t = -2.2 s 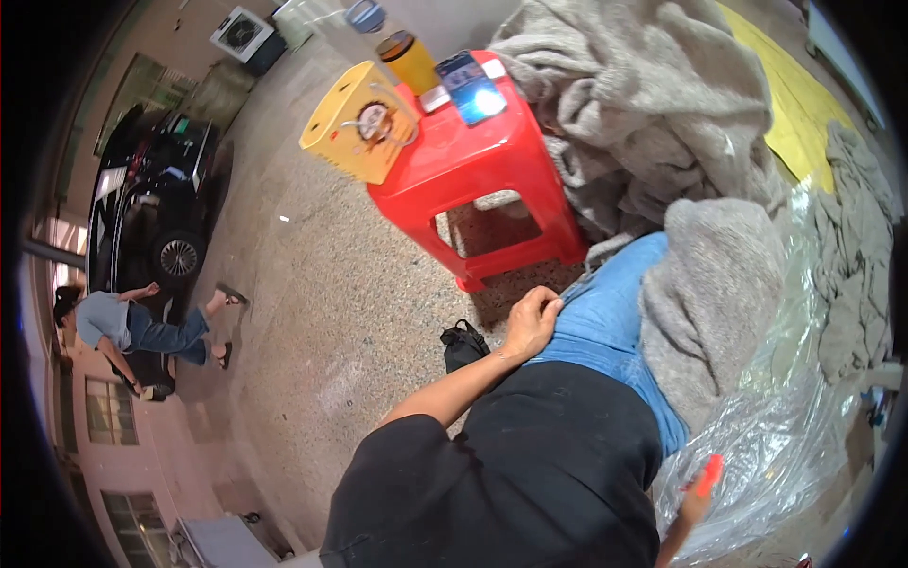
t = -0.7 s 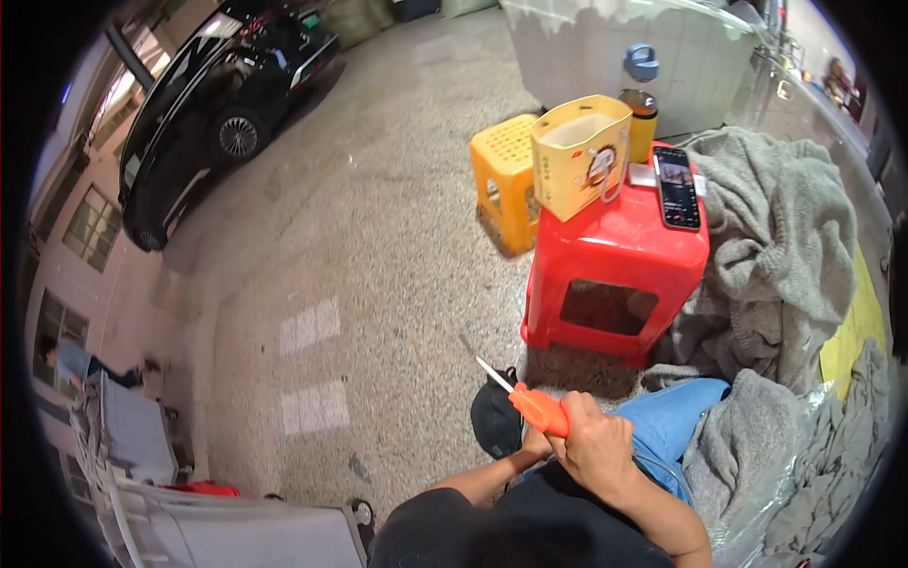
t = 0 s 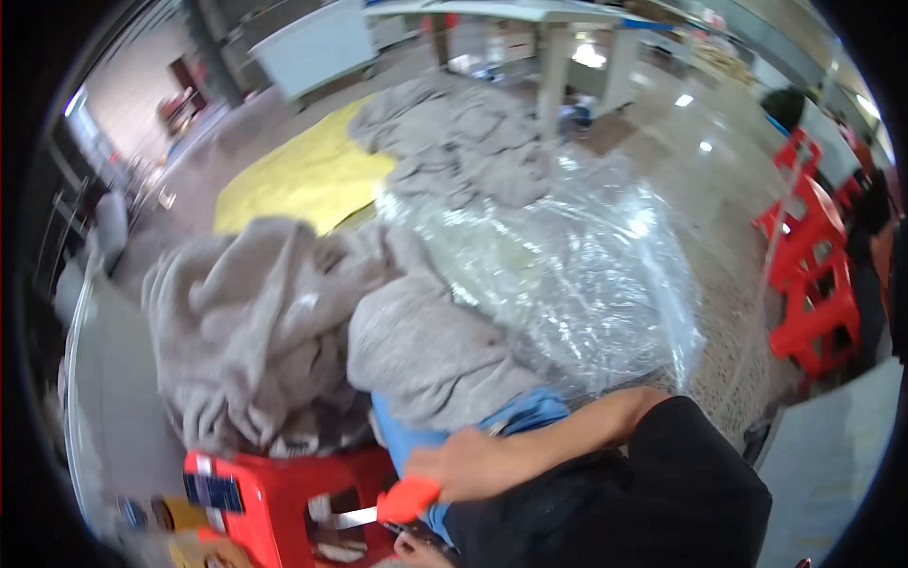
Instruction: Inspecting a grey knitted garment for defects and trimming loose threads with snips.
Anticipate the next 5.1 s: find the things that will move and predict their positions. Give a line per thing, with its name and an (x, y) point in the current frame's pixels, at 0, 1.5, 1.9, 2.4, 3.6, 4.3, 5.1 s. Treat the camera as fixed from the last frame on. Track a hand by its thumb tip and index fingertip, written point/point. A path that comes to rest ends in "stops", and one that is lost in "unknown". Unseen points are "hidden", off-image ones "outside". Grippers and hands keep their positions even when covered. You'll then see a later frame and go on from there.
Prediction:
orange air blow gun: (406, 500) (669, 431) (675, 450) (706, 295) (649, 292) (574, 347) (462, 171)
metal thread snips: (396, 530) (395, 375) (389, 382) (402, 392) (410, 399) (404, 420) (404, 418)
left hand: (398, 533)/(403, 532) (398, 394)/(399, 398) (390, 398)/(393, 405) (404, 401)/(408, 409) (408, 410)/(413, 415) (408, 439)/(412, 441) (404, 430)/(411, 433)
right hand: (433, 505)/(420, 475) (663, 427)/(662, 441) (667, 444)/(663, 459) (701, 295)/(696, 311) (638, 296)/(636, 307) (561, 348)/(557, 346) (447, 182)/(464, 183)

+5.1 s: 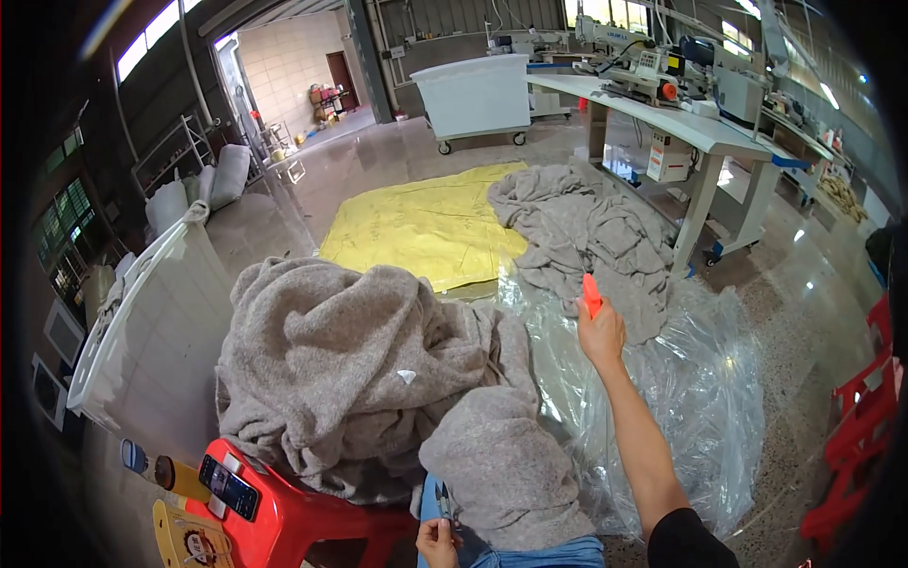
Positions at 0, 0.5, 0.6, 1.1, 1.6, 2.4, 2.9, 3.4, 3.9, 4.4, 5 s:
orange air blow gun: (592, 295) (523, 260) (511, 254) (568, 393) (598, 519) hidden hidden hidden hidden hidden hidden
metal thread snips: (445, 506) (448, 507) (449, 508) (437, 508) (420, 510) (539, 502) (541, 483) (542, 465) (565, 460) (535, 526) (524, 528)
left hand: (441, 516)/(446, 521) (444, 521)/(449, 524) (445, 522)/(450, 526) (436, 521)/(439, 525) (422, 519)/(426, 519) (466, 535)/(473, 531) (457, 516)/(451, 506) (469, 499)/(463, 493) (509, 525)/(502, 522) (509, 531)/(508, 530) (508, 534)/(506, 534)
right hand: (575, 303)/(590, 307) (512, 271)/(522, 286) (503, 265)/(514, 281) (563, 401)/(570, 393) (587, 521)/(597, 511) (529, 497)/(519, 509) (517, 506)/(516, 496) (531, 465)/(533, 456) (550, 465)/(555, 446) (546, 516)/(540, 538) (529, 527)/(537, 545)

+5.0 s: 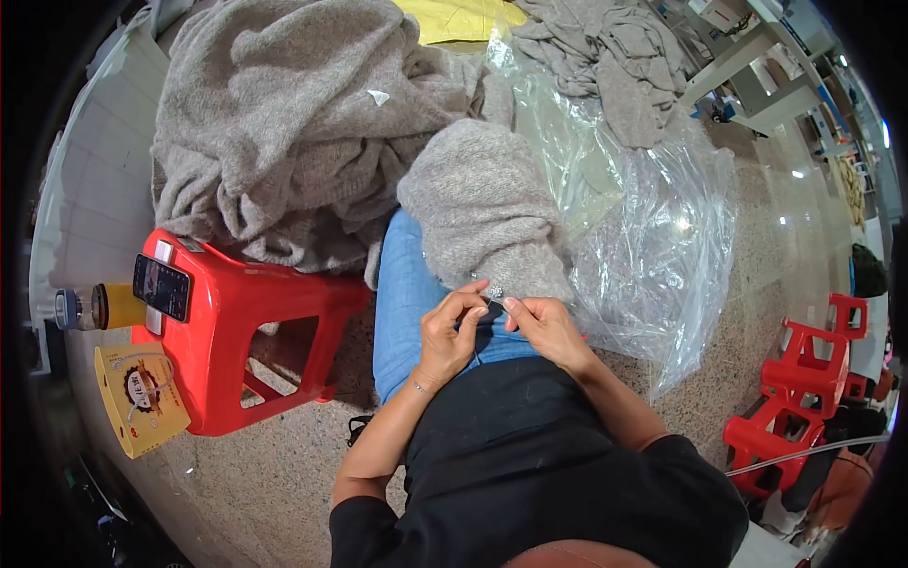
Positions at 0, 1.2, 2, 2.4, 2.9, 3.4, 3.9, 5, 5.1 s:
metal thread snips: (499, 302) (514, 260) (513, 255) (484, 300) (481, 303) (478, 303) (480, 303) (488, 305) (488, 305)
left hand: (482, 306)/(480, 306) (454, 278)/(460, 250) (453, 272)/(451, 273) (455, 294)/(458, 295) (462, 299)/(463, 301) (463, 300)/(464, 301) stops
right hand: (508, 302)/(511, 328) (503, 269)/(498, 240) (504, 261)/(500, 224) (500, 293)/(497, 308) (490, 307)/(491, 326) (485, 305)/(489, 310) (487, 301)/(486, 310) (498, 302)/(501, 325) (497, 304)/(501, 326)

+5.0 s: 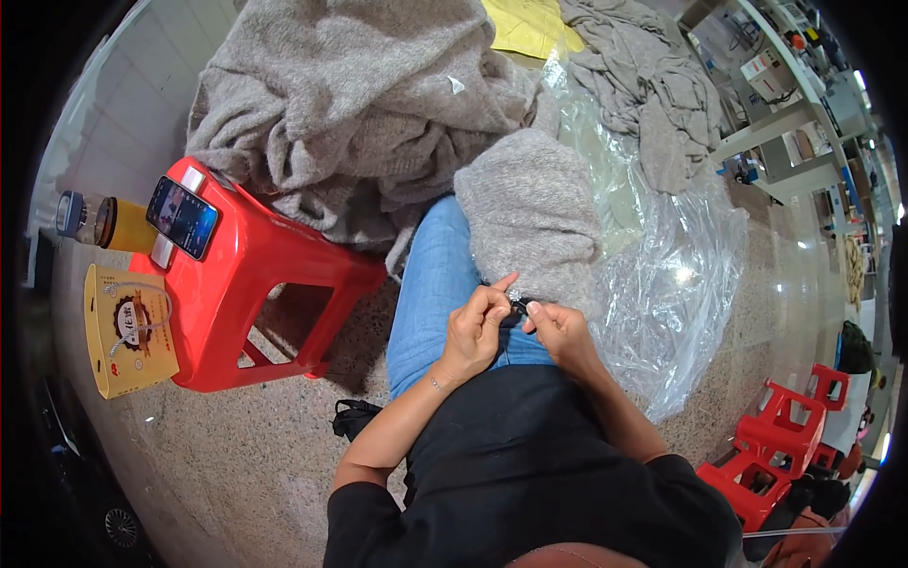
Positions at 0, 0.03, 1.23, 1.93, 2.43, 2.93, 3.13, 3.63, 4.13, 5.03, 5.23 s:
metal thread snips: (519, 308) (519, 308) (587, 262) (615, 270) (612, 270) (612, 271) (612, 268) (613, 272) (542, 302) (177, 318) (175, 321)
grey knitted garment: (531, 217) (531, 217) (534, 215) (559, 218) (559, 214) (563, 215) (562, 211) (565, 213) (518, 202) stops
left hand: (505, 303)/(505, 307) (503, 302)/(503, 306) (480, 278)/(485, 273) (489, 233)/(498, 243) (486, 231)/(497, 235) (493, 236)/(494, 221) (491, 234)/(493, 222) (492, 234)/(491, 223) (525, 299)/(538, 295) (196, 334)/(186, 338) (195, 334)/(178, 338)
right hand: (531, 307)/(527, 330) (530, 309)/(526, 331) (565, 261)/(581, 253) (594, 265)/(605, 268) (589, 265)/(602, 264) (592, 267)/(602, 269) (590, 265)/(600, 265) (590, 269)/(604, 266) (540, 313)/(532, 302) (502, 257)/(502, 224) (503, 255)/(506, 220)

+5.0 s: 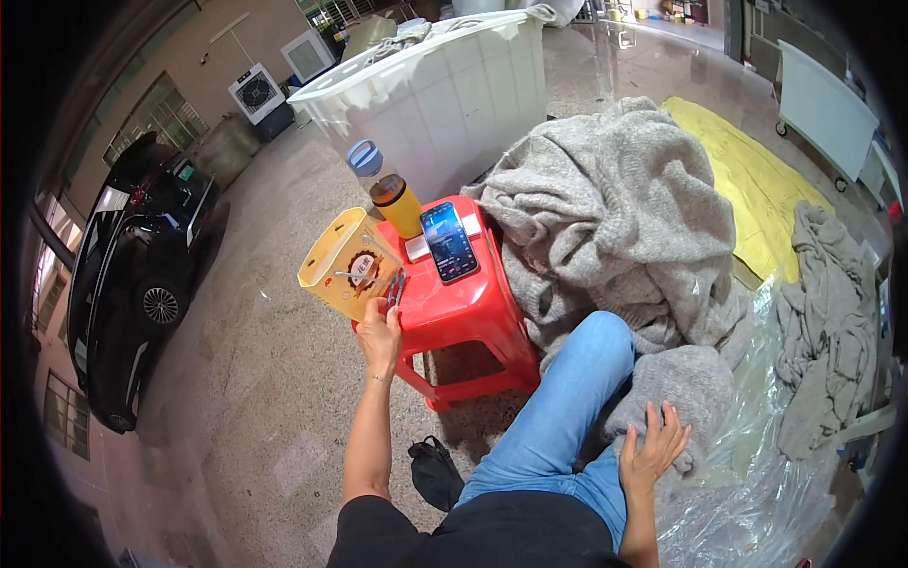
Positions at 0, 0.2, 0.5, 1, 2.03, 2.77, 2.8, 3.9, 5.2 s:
grey knitted garment: (677, 398) (677, 398) (677, 398) (677, 398) (677, 398) (677, 398) (677, 398) (628, 391) (631, 390)
left hand: (395, 308)/(385, 303) (398, 308)/(383, 299) (524, 386)/(523, 360) (609, 224)/(597, 205) (454, 270)/(453, 264) (440, 272)/(423, 253) (445, 281)/(430, 262) (572, 412)/(570, 407) (558, 410)/(568, 403)
right hand: (636, 430)/(653, 406) (638, 428)/(657, 406) (679, 389)/(710, 365) (619, 236)/(633, 215) (619, 451)/(640, 417) (590, 421)/(599, 388) (590, 420)/(600, 387) (575, 445)/(575, 434) (571, 439)/(589, 403)

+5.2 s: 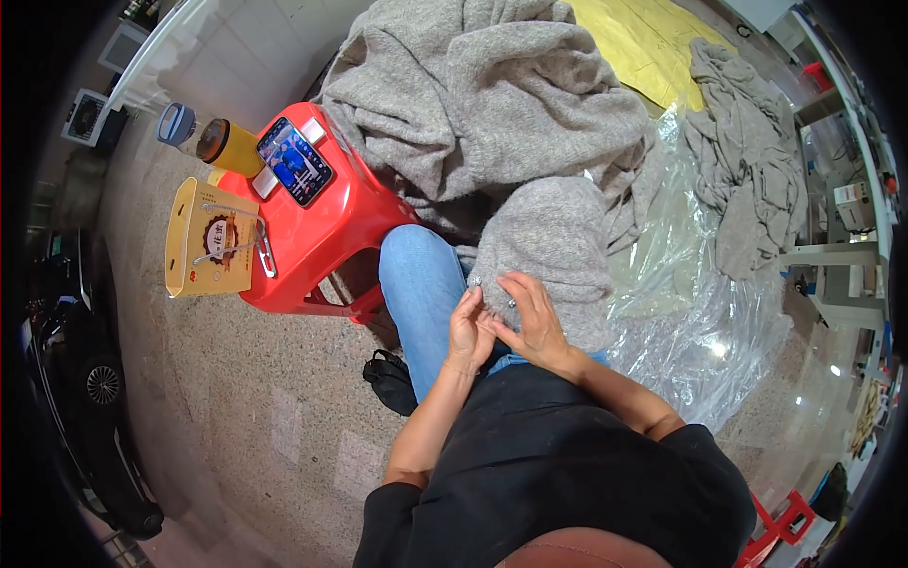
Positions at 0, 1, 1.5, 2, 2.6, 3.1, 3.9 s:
grey knitted garment: (546, 253) (705, 237) outside (566, 346) (517, 350) (485, 326) (498, 299)
left hand: (476, 292)/(484, 280) (537, 184)/(545, 167) (343, 331)/(299, 297) (284, 375)/(254, 342) (480, 296)/(477, 286) (492, 327)/(494, 312) (453, 285)/(448, 286)

